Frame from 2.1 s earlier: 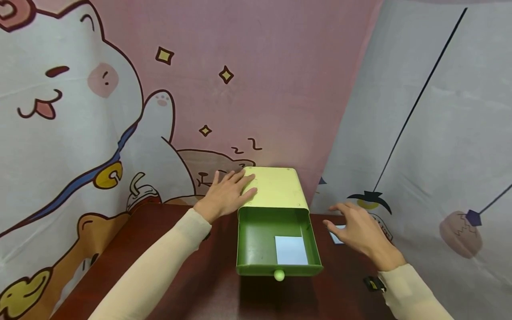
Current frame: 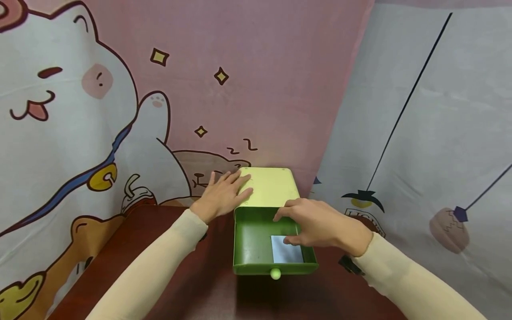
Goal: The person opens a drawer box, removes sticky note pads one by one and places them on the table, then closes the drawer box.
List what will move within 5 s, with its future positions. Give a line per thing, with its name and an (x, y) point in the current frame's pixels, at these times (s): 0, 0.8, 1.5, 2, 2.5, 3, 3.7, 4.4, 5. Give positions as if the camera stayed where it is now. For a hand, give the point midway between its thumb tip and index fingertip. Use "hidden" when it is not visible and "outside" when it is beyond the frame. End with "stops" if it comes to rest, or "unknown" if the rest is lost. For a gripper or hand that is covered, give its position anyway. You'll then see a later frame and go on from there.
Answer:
light blue sticky note pad: (286, 250) (286, 250) (283, 251) (282, 252) (283, 251) (283, 251) (280, 243) stops
right hand: (286, 233) (282, 250) (277, 252) (276, 251) (276, 248) (279, 250) (282, 245) stops

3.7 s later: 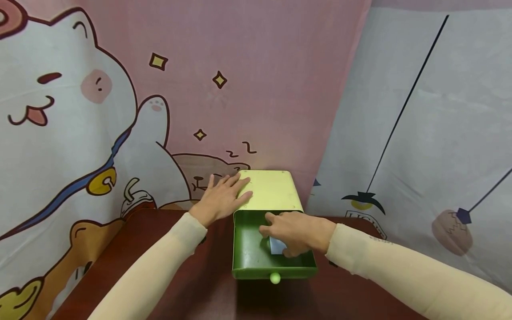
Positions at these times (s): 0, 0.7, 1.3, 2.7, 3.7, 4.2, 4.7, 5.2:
light blue sticky note pad: (280, 246) (280, 244) (280, 242) (280, 230) (291, 220) (301, 217) (312, 212) (323, 212)
right hand: (281, 248) (281, 247) (281, 246) (277, 235) (287, 223) (298, 215) (312, 212) (324, 213)

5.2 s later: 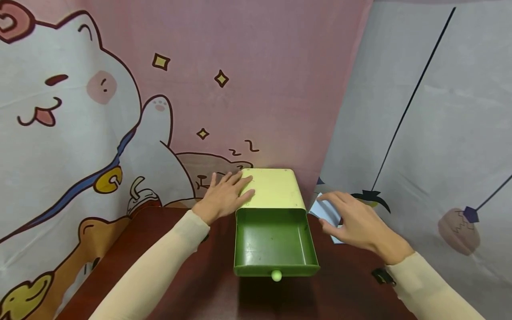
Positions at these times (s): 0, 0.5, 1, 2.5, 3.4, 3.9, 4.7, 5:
light blue sticky note pad: (325, 211) (334, 212) (343, 215) (357, 226) (358, 232) (357, 232) hidden hidden
right hand: (326, 211) (336, 214) (344, 215) (362, 227) (363, 234) (362, 231) (350, 226) (345, 226)

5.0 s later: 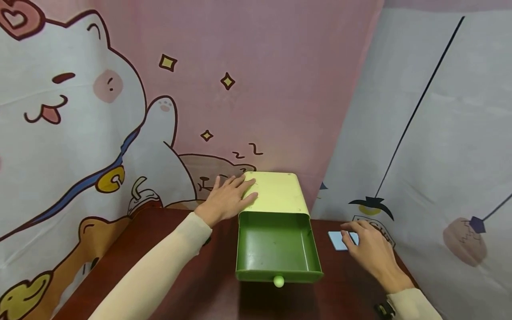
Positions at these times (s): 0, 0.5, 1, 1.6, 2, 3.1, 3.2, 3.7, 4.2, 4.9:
green plastic drawer with round knob: (278, 248) (278, 248) (278, 248) (277, 248) (277, 247) (277, 244) (277, 243) (276, 241) (276, 239) (276, 236)
right hand: (348, 232) (333, 230) (306, 253) (282, 289) (281, 287) (282, 274) (282, 273) (282, 267) (282, 264) (281, 259)

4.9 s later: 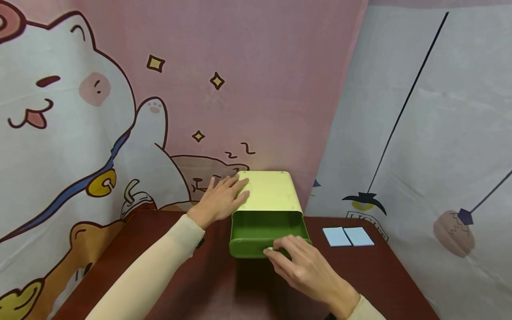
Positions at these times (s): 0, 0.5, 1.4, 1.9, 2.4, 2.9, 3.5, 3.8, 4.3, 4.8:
green plastic drawer with round knob: (270, 235) (269, 230) (269, 223) (268, 219) stops
right hand: (274, 257) (273, 247) (272, 234) (272, 229) (271, 226) (273, 227) (271, 240) (268, 241) (268, 243) (269, 246)

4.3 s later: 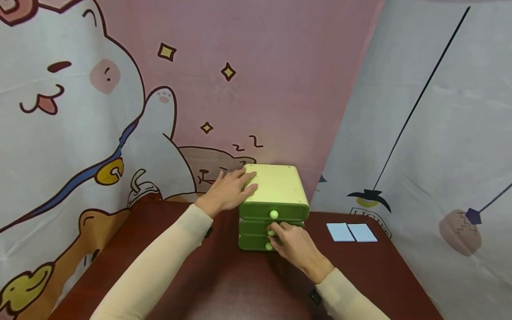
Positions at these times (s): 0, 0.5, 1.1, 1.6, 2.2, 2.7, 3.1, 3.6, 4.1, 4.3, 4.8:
green plastic drawer with round knob: (270, 230) (270, 231) (271, 233) (271, 236) (272, 240) (273, 244) (273, 247) (273, 249) stops
right hand: (275, 237) (275, 240) (275, 245) (276, 249) (275, 259) (277, 267) (276, 275) (276, 282) (278, 288) stops

